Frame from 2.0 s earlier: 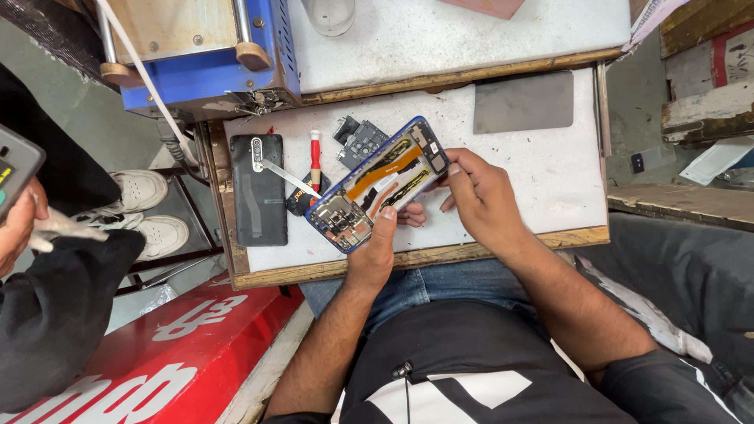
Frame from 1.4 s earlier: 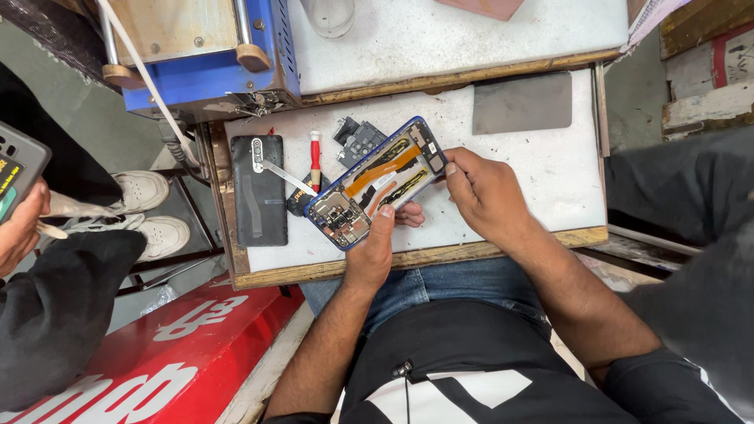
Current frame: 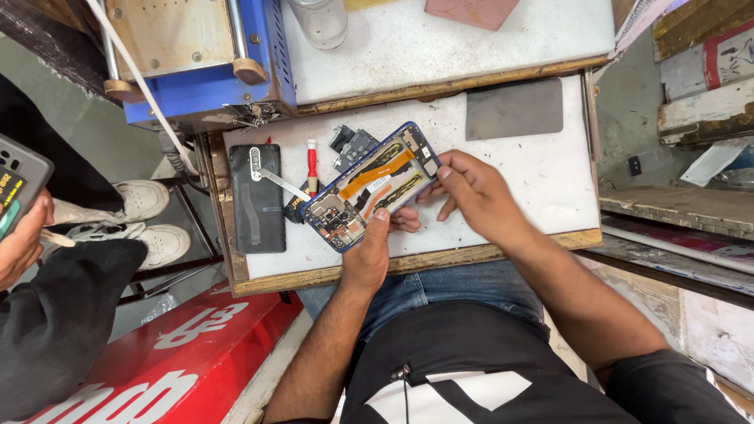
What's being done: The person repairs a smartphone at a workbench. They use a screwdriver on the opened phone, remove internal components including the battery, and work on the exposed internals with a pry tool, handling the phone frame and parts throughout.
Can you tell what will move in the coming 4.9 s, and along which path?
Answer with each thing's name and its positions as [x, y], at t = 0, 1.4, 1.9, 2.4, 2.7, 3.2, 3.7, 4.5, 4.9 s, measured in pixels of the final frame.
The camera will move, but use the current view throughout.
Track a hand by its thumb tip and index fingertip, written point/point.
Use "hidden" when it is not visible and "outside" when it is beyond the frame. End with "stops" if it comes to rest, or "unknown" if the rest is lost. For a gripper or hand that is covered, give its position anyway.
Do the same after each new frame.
opened blue smartphone frame: [372, 187] [368, 188] [375, 193] [387, 194] [381, 193] [356, 205] stops
left hand: [381, 211]/[402, 198] [375, 212]/[396, 201] [388, 215]/[401, 196] [400, 216]/[406, 192] [395, 214]/[404, 192] [398, 212]/[402, 201] stops
right hand: [442, 169]/[425, 174] [438, 177]/[437, 196] [447, 174]/[446, 166] [448, 175]/[454, 171] [479, 158]/[485, 167] [432, 206]/[419, 165] [431, 205]/[418, 153] [438, 215]/[419, 154] [433, 205]/[419, 153]

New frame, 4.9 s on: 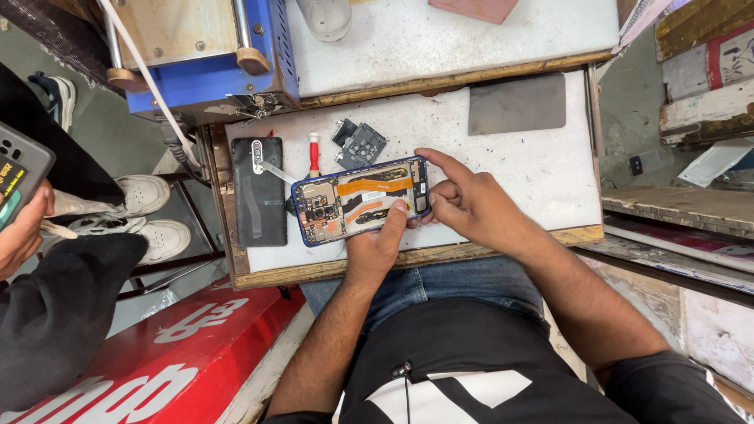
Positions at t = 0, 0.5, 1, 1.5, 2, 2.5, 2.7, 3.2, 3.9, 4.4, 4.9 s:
right hand: [435, 202]/[421, 149] [435, 206]/[420, 152] [434, 204]/[421, 152] [433, 202]/[420, 152] [438, 214]/[418, 146] [436, 194]/[416, 151] [438, 210]/[415, 151] [438, 194]/[414, 152] [440, 198]/[420, 155] [438, 195]/[417, 156] [433, 181]/[418, 158]

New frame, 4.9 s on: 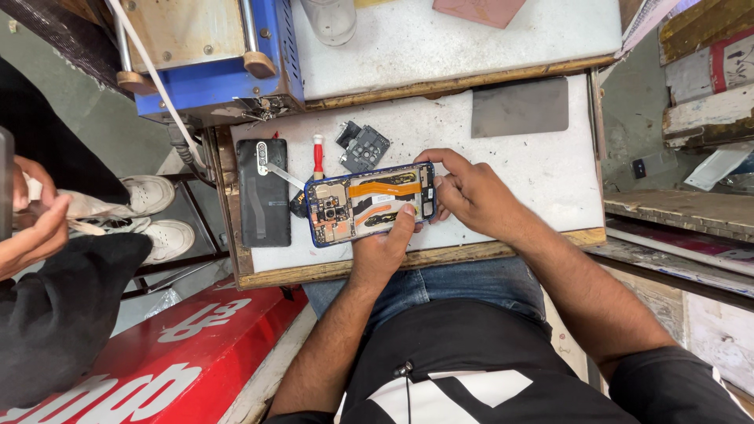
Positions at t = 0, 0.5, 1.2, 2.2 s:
right hand: [435, 182]/[420, 160] [440, 187]/[422, 159] [443, 204]/[424, 162] [442, 186]/[428, 162]

